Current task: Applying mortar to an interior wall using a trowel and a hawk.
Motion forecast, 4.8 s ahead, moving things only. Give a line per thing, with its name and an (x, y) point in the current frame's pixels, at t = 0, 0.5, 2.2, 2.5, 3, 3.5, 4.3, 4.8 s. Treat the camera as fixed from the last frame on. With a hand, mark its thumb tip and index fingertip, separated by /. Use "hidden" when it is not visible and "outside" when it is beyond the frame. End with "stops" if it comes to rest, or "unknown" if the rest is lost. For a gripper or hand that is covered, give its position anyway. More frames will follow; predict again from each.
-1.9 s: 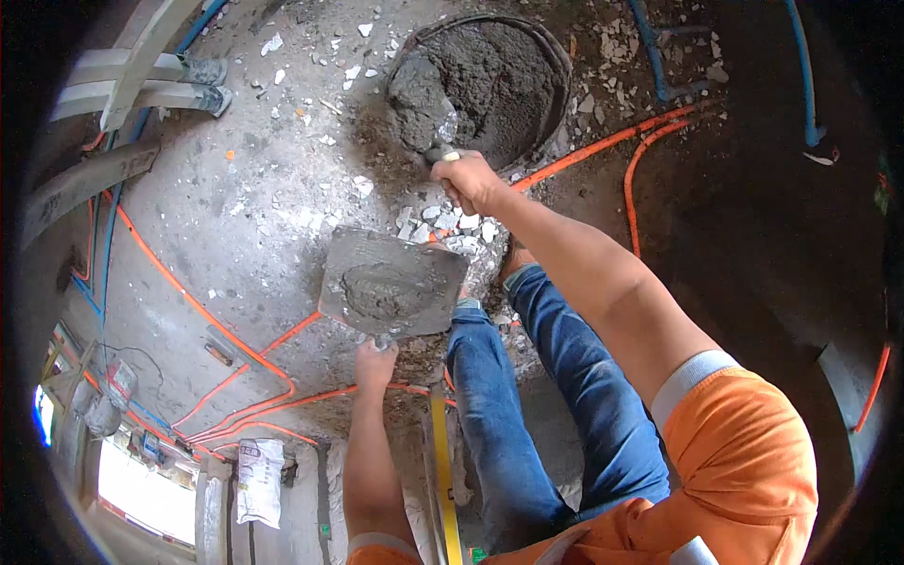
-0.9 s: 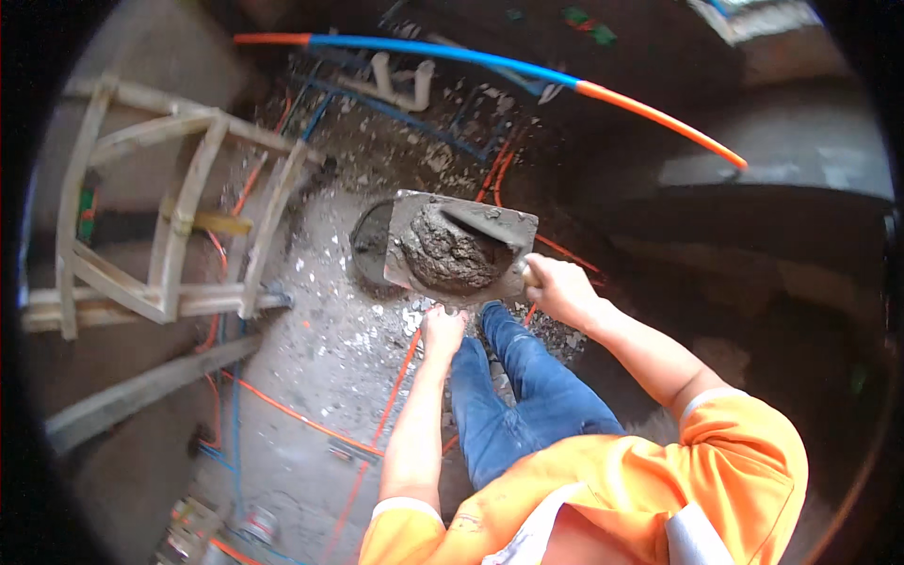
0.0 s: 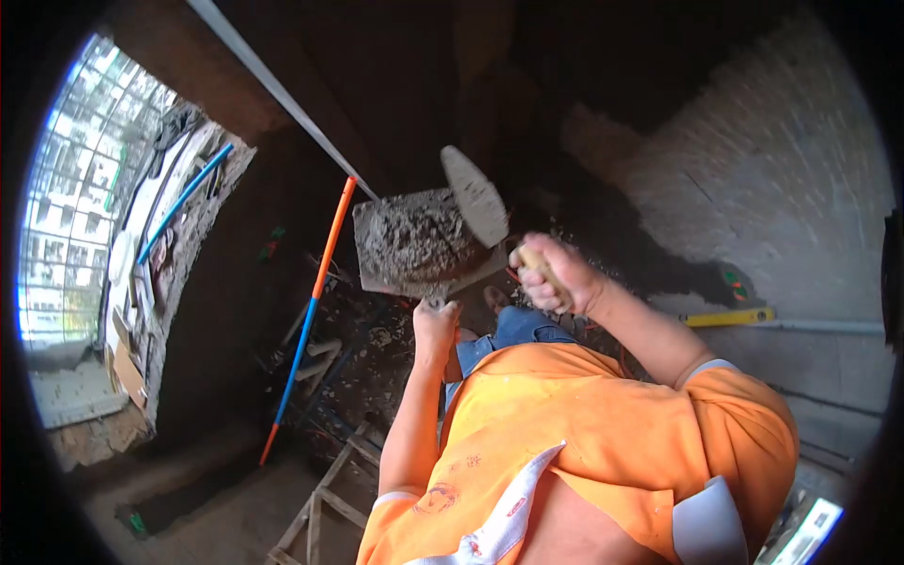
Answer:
pointed steel trowel with wooden handle: (483, 206) (541, 187) outside outside outside outside (499, 121) (574, 149)
flat mortar hawk board: (427, 244) (463, 172) (417, 186) (456, 172) (451, 176) (447, 167) (442, 153) (472, 141)
left hand: (458, 305)/(452, 314) (487, 242)/(479, 243) (476, 216)/(468, 223) (486, 223)/(479, 230) (480, 222)/(474, 231) (478, 220)/(473, 227) (497, 199)/(494, 207) (522, 197)/(512, 202)
right hand: (528, 243)/(519, 271) (559, 219)/(545, 237) outside outside outside outside (520, 152)/(535, 167) (601, 183)/(604, 210)

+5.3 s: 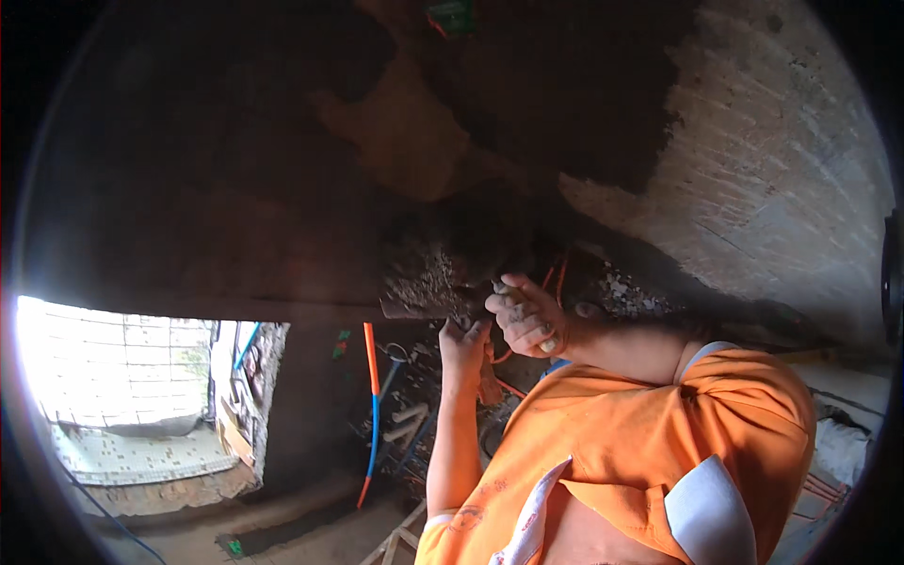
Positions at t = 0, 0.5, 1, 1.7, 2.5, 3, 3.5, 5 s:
pointed steel trowel with wooden handle: (480, 254) (332, 142) (274, 156) (305, 169) (359, 277) (394, 221) (394, 310) (311, 254)
flat mortar hawk board: (438, 277) (425, 315) (413, 328) (423, 330) (416, 315) (435, 295) (427, 315) (424, 310)
left hand: (485, 319)/(479, 324) (473, 340)/(469, 348) (467, 349)/(462, 357) (475, 352)/(470, 361) (475, 333)/(472, 340) (480, 329)/(476, 335) (474, 329)/(465, 329) (483, 329)/(480, 340)
right hand: (506, 273)/(522, 299) (332, 180)/(337, 204) (271, 188)/(277, 210) (296, 227)/(305, 236) (393, 312)/(419, 316) (455, 244)/(458, 230) (440, 291)/(433, 270) (329, 220)/(323, 195)

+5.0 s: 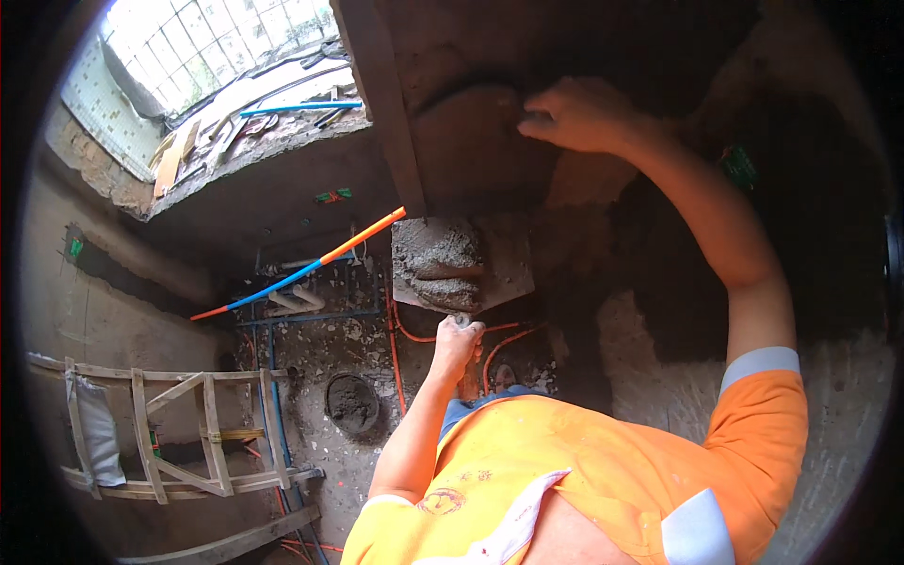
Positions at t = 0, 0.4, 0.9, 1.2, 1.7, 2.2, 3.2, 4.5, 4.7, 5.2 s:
pointed steel trowel with wooden handle: (473, 124) (513, 92) (511, 236) (535, 236) (541, 133) (524, 153) (508, 257) (545, 221) (484, 203) (462, 129)
flat mortar hawk board: (460, 263) (453, 264) (479, 259) (501, 271) (507, 282) (488, 265) (478, 265) (512, 271) (495, 291) (465, 270)
left hand: (483, 327)/(473, 333) (477, 329)/(469, 336) (485, 328)/(478, 317) (503, 325)/(496, 322) (520, 330)/(513, 329) (502, 323)/(492, 325) (503, 314)/(498, 321) (479, 324)/(476, 310) (489, 347)/(482, 341) (479, 334)/(470, 338)
right hand: (530, 129)/(541, 107) (564, 117)/(568, 95) (569, 270)/(579, 249) (592, 273)/(601, 254) (587, 143)/(592, 126) (566, 163)/(573, 147) (553, 295)/(559, 283) (596, 245)/(604, 229) (534, 217)/(541, 202) (512, 119)/(516, 103)

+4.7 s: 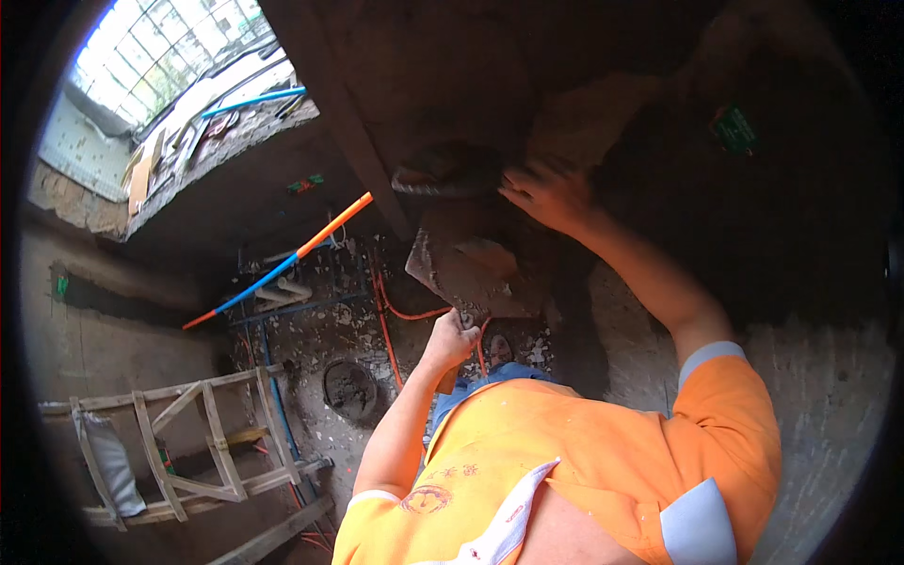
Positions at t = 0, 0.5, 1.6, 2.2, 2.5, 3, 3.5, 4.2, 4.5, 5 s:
pointed steel trowel with wooden handle: (452, 178) (416, 102) (441, 220) (390, 59) (448, 194) (504, 198) (538, 141) (542, 108) (540, 26) (534, 156)
flat mortar hawk board: (476, 268) (442, 249) (426, 250) (424, 257) (424, 247) (479, 248) (510, 251) (508, 207) (504, 208) (492, 218)
left hand: (475, 328)/(467, 322) (463, 315)/(454, 320) (451, 311)/(446, 319) (447, 322)/(443, 330) (450, 311)/(442, 314) (477, 314)/(467, 308) (498, 309)/(497, 303) (543, 257)/(541, 260) (538, 262)/(536, 266) (525, 269)/(523, 274)
right hand: (509, 188)/(515, 171) (470, 85)/(475, 66) (483, 233)/(493, 224) (460, 100)/(476, 107) (502, 229)/(509, 213) (546, 245)/(553, 226) (577, 172)/(582, 157) (596, 118)/(597, 97) (613, 48)/(612, 21) (580, 192)/(585, 179)

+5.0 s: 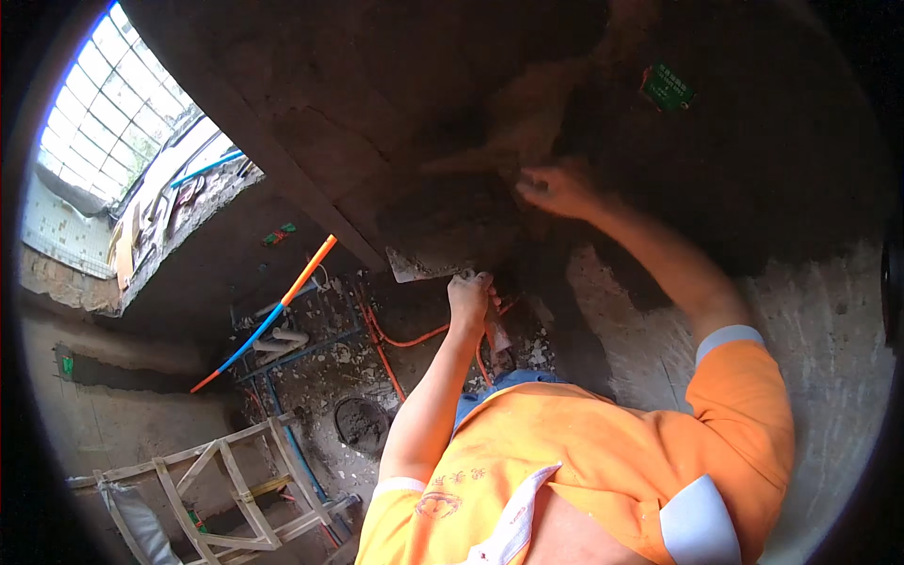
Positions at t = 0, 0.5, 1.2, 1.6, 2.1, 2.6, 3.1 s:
pointed steel trowel with wooden handle: (473, 164) (492, 89) (458, 94) outside (453, 205) (441, 246) (457, 245)
flat mortar hawk board: (449, 233) (463, 230) (451, 231) (460, 223) (428, 251) (417, 276) (454, 276)
left hand: (492, 275)/(492, 281) (502, 276)/(503, 281) (492, 279)/(490, 284) (497, 276)/(496, 279) (463, 300)/(462, 305) (450, 323)/(444, 329) (457, 337)/(449, 325)
right hand: (525, 188)/(529, 173) (549, 87)/(549, 68) (524, 88)/(525, 69) outside (510, 233)/(513, 213) (497, 264)/(499, 250) (495, 260)/(500, 241)

